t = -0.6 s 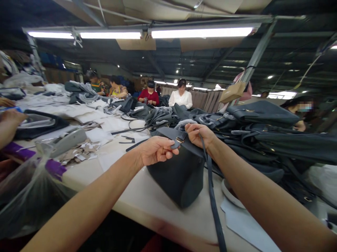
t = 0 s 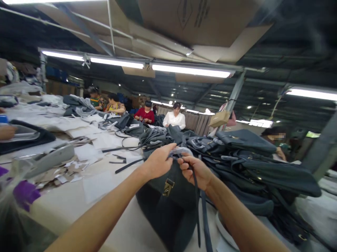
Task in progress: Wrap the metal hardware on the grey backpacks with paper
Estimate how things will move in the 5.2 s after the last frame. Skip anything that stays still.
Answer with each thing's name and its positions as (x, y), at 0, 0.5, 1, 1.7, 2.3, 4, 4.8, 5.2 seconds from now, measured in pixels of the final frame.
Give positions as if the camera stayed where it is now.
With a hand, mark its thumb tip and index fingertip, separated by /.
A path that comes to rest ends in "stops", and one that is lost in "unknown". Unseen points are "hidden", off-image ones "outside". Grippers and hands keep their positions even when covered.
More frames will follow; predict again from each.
grey backpack: (168, 200) (164, 192) (166, 188) (170, 196) (166, 204) (165, 197) stops
grey leather tag with thin strap: (192, 170) (183, 176) (182, 177) (183, 185) (178, 185) (176, 183) (177, 186) (177, 195)
left hand: (170, 158)/(178, 148) (172, 151)/(175, 153) (182, 160)/(177, 167) (179, 159)/(185, 162) (180, 175)/(173, 167) (176, 190)/(174, 187) (179, 194)/(174, 191) (173, 196)/(173, 193)
right hand: (181, 159)/(182, 155) (175, 164)/(175, 163) (178, 171)/(175, 169) (179, 184)/(175, 195) (176, 193)/(171, 189) unknown

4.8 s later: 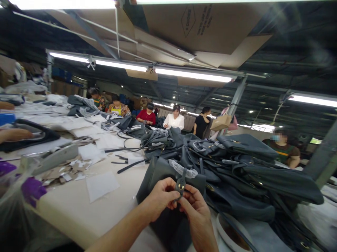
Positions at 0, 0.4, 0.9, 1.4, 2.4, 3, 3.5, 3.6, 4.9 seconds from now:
grey leather tag with thin strap: (180, 188) (180, 196) (180, 199) (174, 220) (177, 203) (177, 202) (177, 203) (177, 203) (171, 205)
white wrapping paper sheet: hidden hidden hidden outside outside outside outside outside (178, 212)
left hand: (182, 196)/(177, 192) (176, 197)/(176, 195) (175, 190)/(179, 196) (180, 185)/(181, 188) (185, 193)/(185, 199) (184, 192)/(185, 198) (184, 192)/(185, 197) (184, 192)/(185, 197) (177, 190)/(178, 200)
right hand: (180, 195)/(183, 187) (176, 201)/(183, 196) (176, 206)/(184, 215) (172, 231)/(184, 237) (236, 243)/(239, 247) outside outside outside (192, 200)/(188, 195)

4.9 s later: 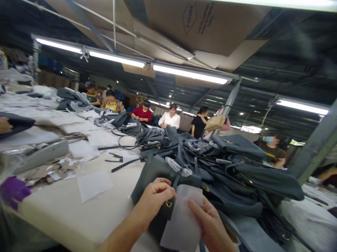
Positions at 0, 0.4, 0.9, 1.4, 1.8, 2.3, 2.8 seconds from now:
grey leather tag with thin strap: (168, 206) (169, 211) (172, 212) (176, 218) (178, 221) (182, 220) (182, 217)
white wrapping paper sheet: (183, 218) (173, 209) (171, 204) (169, 218) (168, 223) (184, 218) (192, 222)
left hand: (175, 190)/(176, 200) (171, 199)/(166, 201) (172, 206)/(168, 207) (156, 188)/(163, 199) (176, 202)/(175, 204) (187, 188)/(183, 192) (188, 188)/(182, 194)
right hand: (189, 201)/(184, 195) (180, 196)/(175, 192) (174, 194)/(170, 188) (177, 196)/(173, 194) (177, 197)/(173, 197) (183, 206)/(177, 202) unknown

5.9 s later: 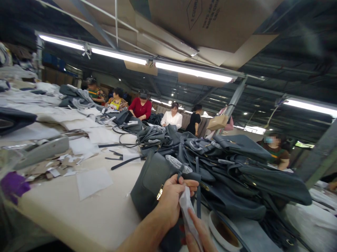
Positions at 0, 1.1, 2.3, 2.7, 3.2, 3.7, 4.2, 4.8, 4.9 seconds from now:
white wrapping paper sheet: (188, 213) (178, 235) (175, 230) (175, 230) (174, 234) (175, 237) (176, 236) (165, 237) (167, 229)
left hand: (190, 190)/(183, 186) (184, 198)/(193, 206) (173, 227)/(172, 226) (174, 224)/(172, 225) (179, 225)/(173, 227) (179, 224)/(173, 226) (182, 224)/(177, 224) (175, 246)/(175, 230) (173, 244)/(171, 226)

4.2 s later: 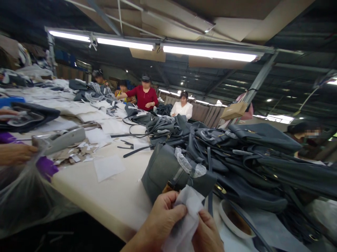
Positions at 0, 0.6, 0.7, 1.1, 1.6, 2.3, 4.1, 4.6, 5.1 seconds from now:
white wrapping paper sheet: (185, 218) (175, 218) (176, 212) (175, 205) (178, 198) (180, 196) (185, 209) (184, 207) (182, 192)
left hand: (192, 209)/(187, 208) (184, 228)/(184, 213) (182, 226)/(180, 210) (180, 220)/(172, 208) (168, 201)/(172, 202) (181, 198)/(184, 201) (195, 192)/(185, 193) (191, 187)/(183, 188) (184, 191)/(186, 195)
right hand: (189, 205)/(181, 201) (179, 193)/(177, 195) (180, 191)/(178, 195) (179, 186)/(179, 194) (186, 184)/(188, 191) (182, 188)/(185, 188) unknown

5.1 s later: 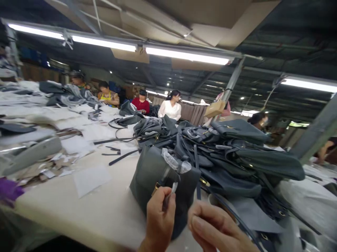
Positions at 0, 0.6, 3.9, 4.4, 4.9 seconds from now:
left hand: (173, 195)/(174, 198) (172, 204)/(174, 195) unknown
right hand: (184, 209)/(190, 229) (171, 193)/(179, 207) unknown

